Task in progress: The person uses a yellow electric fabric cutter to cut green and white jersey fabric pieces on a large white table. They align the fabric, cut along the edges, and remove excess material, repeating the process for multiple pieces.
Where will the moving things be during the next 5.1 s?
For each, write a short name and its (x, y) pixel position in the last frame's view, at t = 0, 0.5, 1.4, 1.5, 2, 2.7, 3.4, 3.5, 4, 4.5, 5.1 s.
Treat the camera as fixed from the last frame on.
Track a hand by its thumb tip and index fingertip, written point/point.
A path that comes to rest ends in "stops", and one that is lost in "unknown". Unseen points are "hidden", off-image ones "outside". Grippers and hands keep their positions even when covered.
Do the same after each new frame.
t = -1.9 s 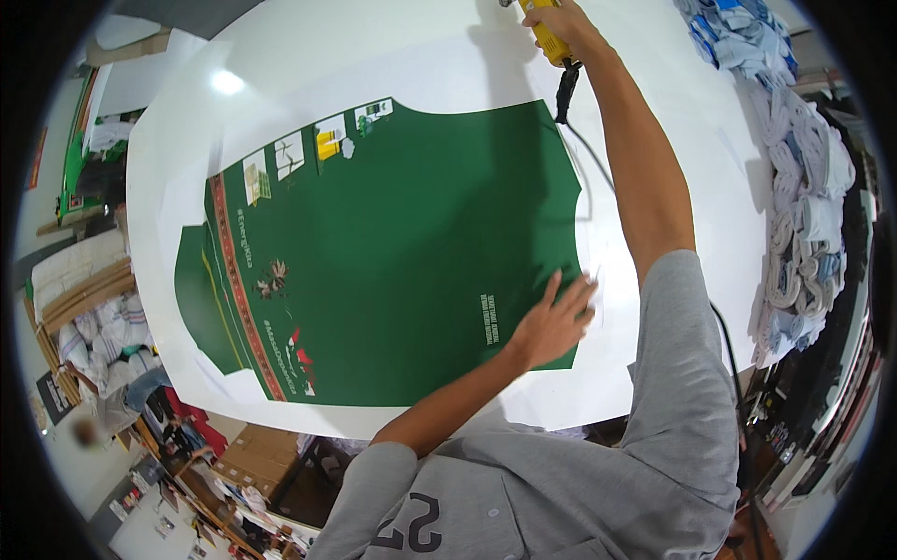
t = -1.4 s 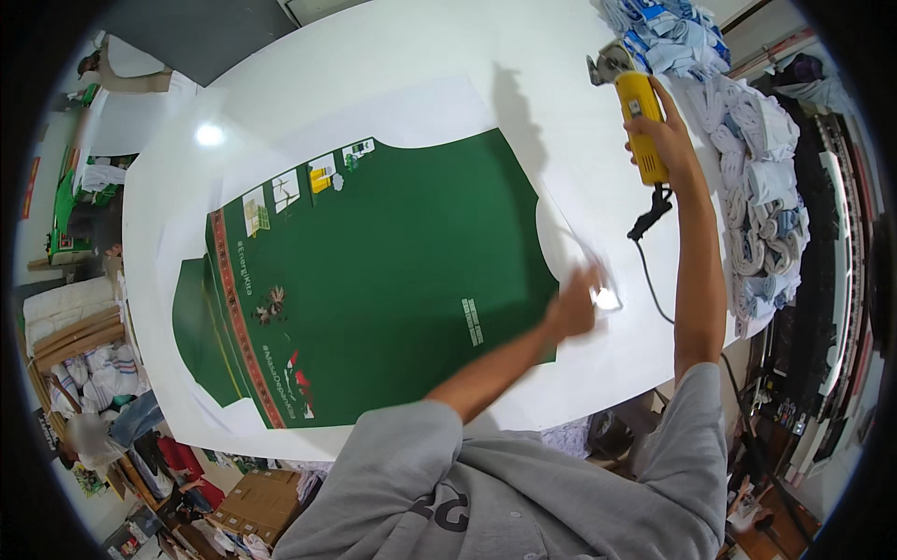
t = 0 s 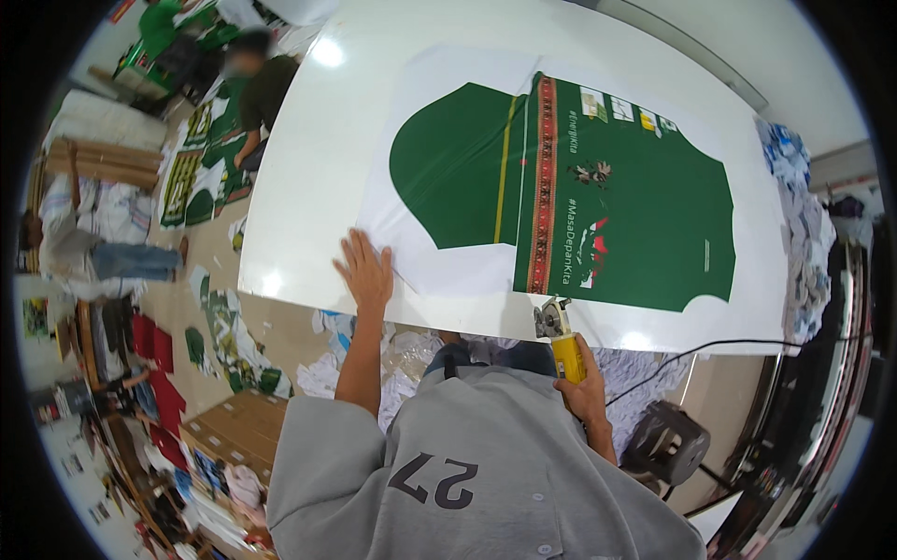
yellow electric fabric cutter: (565, 350) (552, 359) (520, 350) (518, 345) (520, 336) (527, 308) (536, 243) (537, 234) (539, 181) (540, 136) (538, 80)
left hand: (387, 247)/(358, 232) (417, 129)/(402, 112) (494, 289)/(488, 246) (494, 288)/(489, 245) (493, 288)/(488, 246) (496, 290)/(490, 246) (496, 295)/(491, 250) (496, 295)/(491, 251) (498, 297)/(491, 255) (483, 292)/(478, 255) (445, 276)/(409, 254)
right hand: (559, 384)/(578, 335) (548, 390)/(567, 347) (510, 379)/(535, 341) (508, 376)/(533, 338) (508, 368)/(536, 327) (515, 334)/(542, 294) (524, 271)/(549, 227) (525, 260)/(550, 215) (529, 207)/(551, 165) (529, 156)/(550, 118) (525, 91)/(544, 62)

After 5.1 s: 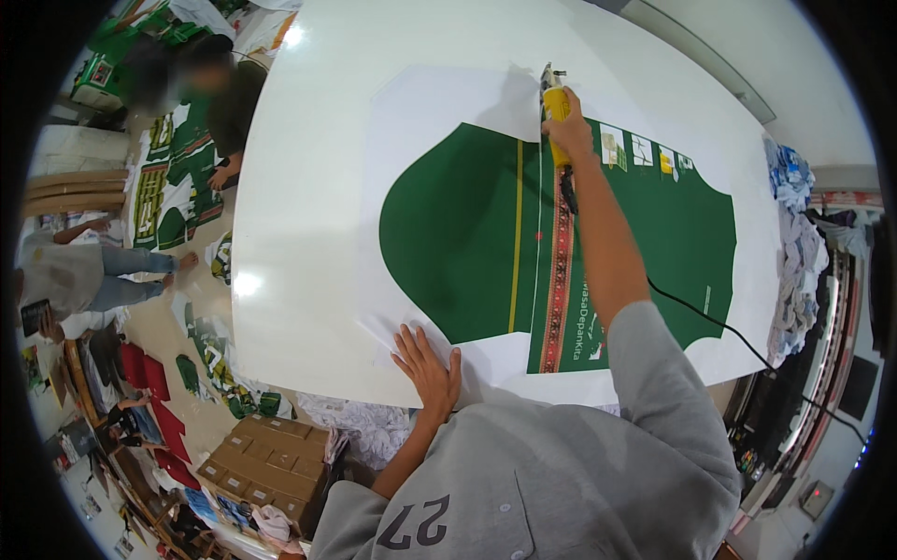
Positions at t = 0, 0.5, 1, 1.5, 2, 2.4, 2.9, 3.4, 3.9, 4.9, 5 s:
yellow electric fabric cutter: (556, 106) (586, 135) (547, 314) (506, 328) (510, 318) (512, 318) (487, 329) (472, 346) (469, 337) stops
green sleeve piece with yellow stripe: (455, 231) (424, 236) (343, 249) (327, 266) (323, 309) stops
left hand: (456, 350)/(416, 327) (373, 314)/(339, 287) (317, 299)/(280, 296) (294, 330)/(283, 322) (164, 502)/(227, 482) (200, 508)/(207, 470) (446, 350)/(452, 344) (467, 362)/(455, 349) (464, 357)/(455, 350) (487, 380)/(471, 368) (487, 380)/(470, 368)
right hand: (544, 126)/(568, 87) (583, 149)/(596, 121) (549, 346)/(561, 290) (512, 361)/(520, 313) (518, 350)/(519, 294) (515, 348)/(519, 292) (495, 353)/(498, 297) (470, 345)/(463, 313) outside outside/(436, 556) outside/(436, 555)

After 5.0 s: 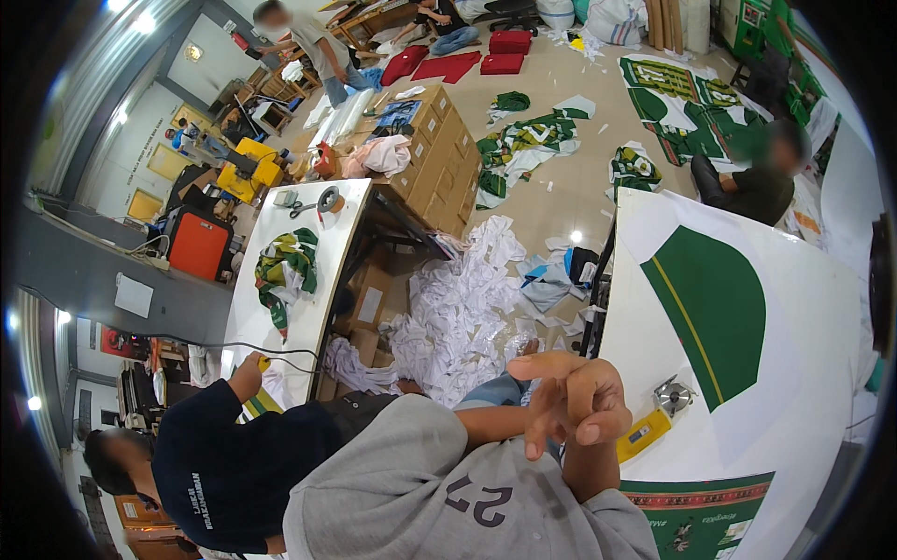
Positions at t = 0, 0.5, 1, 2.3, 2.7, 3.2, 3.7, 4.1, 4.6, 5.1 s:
yellow electric fabric cutter: (649, 428) (649, 428) hidden (639, 431) (622, 468) (645, 467) (624, 470) (646, 460) (660, 454) (669, 450)
green sleeve piece with yellow stripe: (709, 308) (709, 308) (709, 308) (722, 358) (719, 335) (735, 345) stops
left hand: (592, 440)/(597, 423) (625, 431)/(628, 412) (632, 413)/(637, 391) (679, 277)/(690, 248) (682, 248)/(692, 220) (678, 427)/(700, 425) (678, 427)/(698, 429) (655, 407)/(674, 411) (651, 413)/(670, 417) (650, 414)/(670, 419)
right hand: (587, 434)/(584, 429) (623, 339)/(629, 320) (586, 331)/(595, 315) (621, 423)/(629, 437) (604, 467)/(614, 470) (604, 468)/(643, 480) (580, 470)/(622, 479) (606, 462)/(648, 466) (619, 459)/(661, 463) (631, 455)/(673, 460)

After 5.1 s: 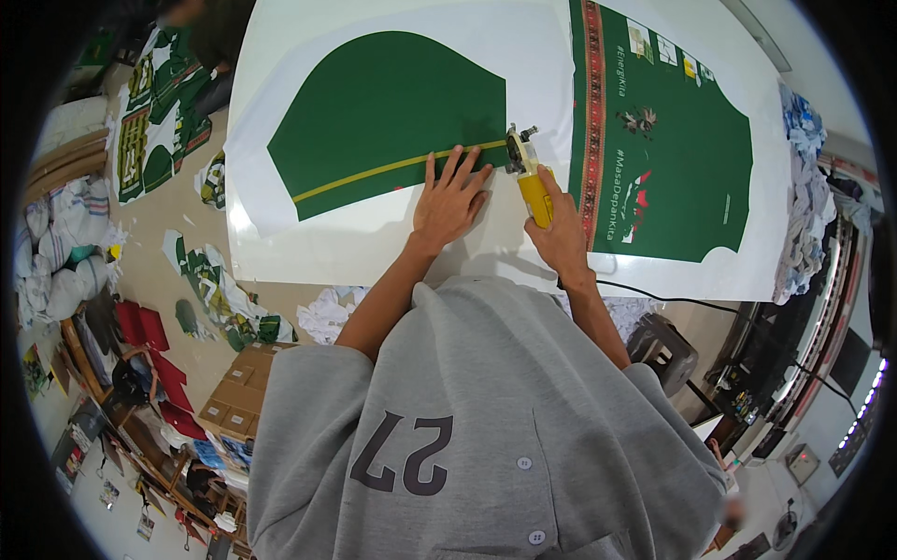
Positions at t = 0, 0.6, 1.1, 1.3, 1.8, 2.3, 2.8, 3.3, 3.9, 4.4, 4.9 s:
yellow electric fabric cutter: (531, 188) (533, 145) (538, 93) (550, 105) (548, 93) (519, 72) (478, 39) (432, 17) (379, 20) (344, 41) (316, 74)
green sleeve piece with yellow stripe: (390, 118) (388, 117) (389, 118) (387, 120) (388, 124) (389, 126) (391, 130) (395, 133) (403, 140) (407, 139) (413, 135)
left hand: (483, 195)/(489, 167) (485, 198)/(491, 169) (486, 203)/(491, 176) (486, 207)/(490, 179) (488, 207)/(491, 179) (491, 210)/(493, 181) (495, 209)/(496, 183) (500, 208)/(500, 184) (503, 206)/(506, 183) (504, 204)/(507, 178) (508, 196)/(511, 173)
right hand: (533, 222)/(543, 167) (532, 181)/(547, 126) (543, 123)/(546, 71) (567, 138)/(556, 86) (573, 122)/(547, 78) (548, 97)/(515, 55) (510, 59)/(471, 23) (470, 22)/(418, 3) (422, 9)/(365, 15) (385, 20)/(334, 43) (353, 44)/(307, 76)

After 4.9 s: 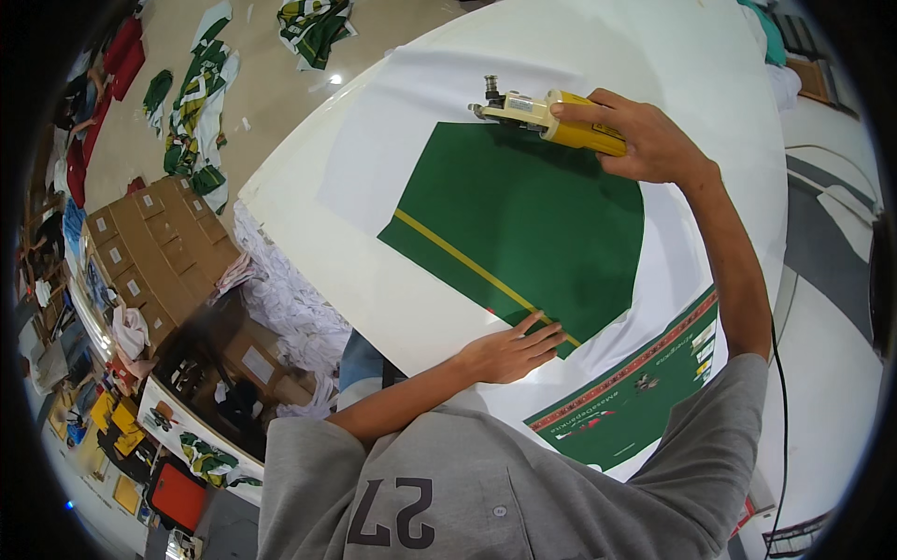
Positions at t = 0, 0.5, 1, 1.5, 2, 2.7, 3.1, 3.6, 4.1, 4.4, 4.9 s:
yellow electric fabric cutter: (561, 123) (522, 121) (472, 129) (570, 314) (395, 349) (359, 283) (368, 274) (386, 258) (424, 185) (462, 176) (519, 409)
green sleeve piece with yellow stripe: (521, 231) (531, 227) (537, 233) (519, 220) (546, 220) (543, 231) (543, 235) (540, 231) (544, 238) (549, 241) (495, 259)
long white fabric offcut: hidden hidden (363, 162) (390, 121) (416, 99) (414, 99) (407, 106) (409, 105) (399, 110) (412, 110) outside
left hand: (534, 364)/(553, 350) (538, 362)/(555, 347) (539, 369)/(563, 351) (384, 201)/(395, 168) (369, 154)/(372, 111) (364, 185)/(375, 140) (364, 190)/(374, 145) (363, 195)/(374, 149) (362, 200)/(373, 155) (367, 180)/(372, 148) unknown
right hand: (617, 157)/(554, 114) (576, 152)/(514, 107) (535, 177)/(476, 109) (544, 353)/(603, 306) (376, 372)/(420, 347) (328, 310)/(383, 285) (335, 299)/(395, 275) (355, 288)/(417, 257) (390, 226)/(457, 177) (425, 201)/(510, 162) (503, 416)/(560, 406)

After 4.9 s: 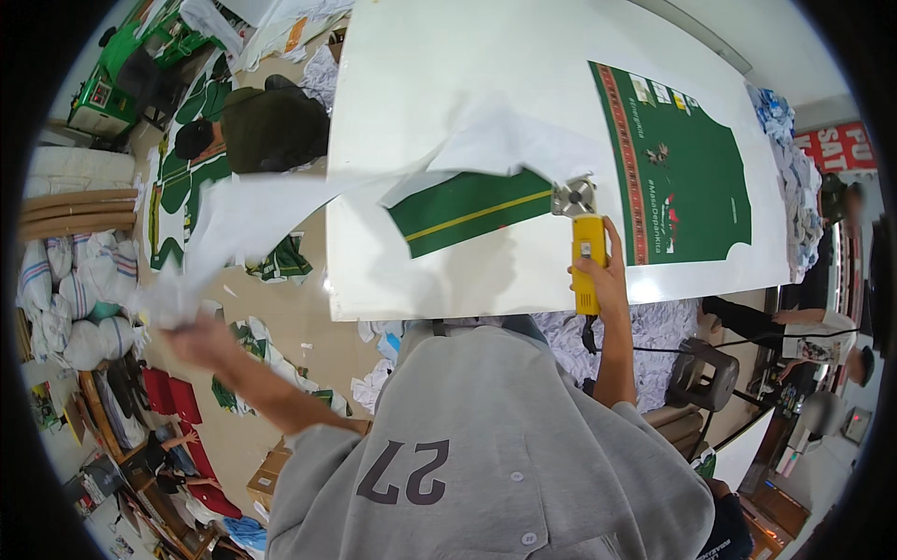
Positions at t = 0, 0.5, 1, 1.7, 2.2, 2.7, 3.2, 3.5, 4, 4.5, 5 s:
yellow electric fabric cutter: (586, 249) (676, 260) (680, 246) (679, 242) (718, 274) (742, 272) (724, 236) (718, 254) (717, 255) (716, 251) (712, 245)
green printed jersey body panel: (680, 171) (680, 171) (680, 171) (680, 171) (682, 181) (611, 202) (627, 207) (636, 220) (633, 223) (627, 220) (622, 222)
green sleeve piece with yellow stripe: (469, 207) (462, 179) (476, 191) hidden hidden hidden hidden hidden hidden hidden hidden
long white fabric offcut: (259, 210) (401, 258) hidden hidden hidden hidden hidden hidden hidden hidden hidden
left hand: (178, 300)/(169, 293) (411, 431)/(408, 439) (473, 185)/(459, 164) (332, 304)/(317, 297) (633, 207)/(619, 179) (477, 202)/(453, 180) (667, 261)/(669, 237) (648, 305)/(654, 282) (672, 279)/(677, 261) stops
right hand: (581, 262)/(604, 220) (673, 265)/(690, 241) (677, 251)/(691, 227) (678, 245)/(693, 224) (715, 279)/(728, 267) (739, 271)/(749, 265) (723, 255)/(730, 225) (723, 276)/(721, 245) (722, 272)/(717, 249) (723, 266)/(716, 244) (721, 261)/(712, 238)

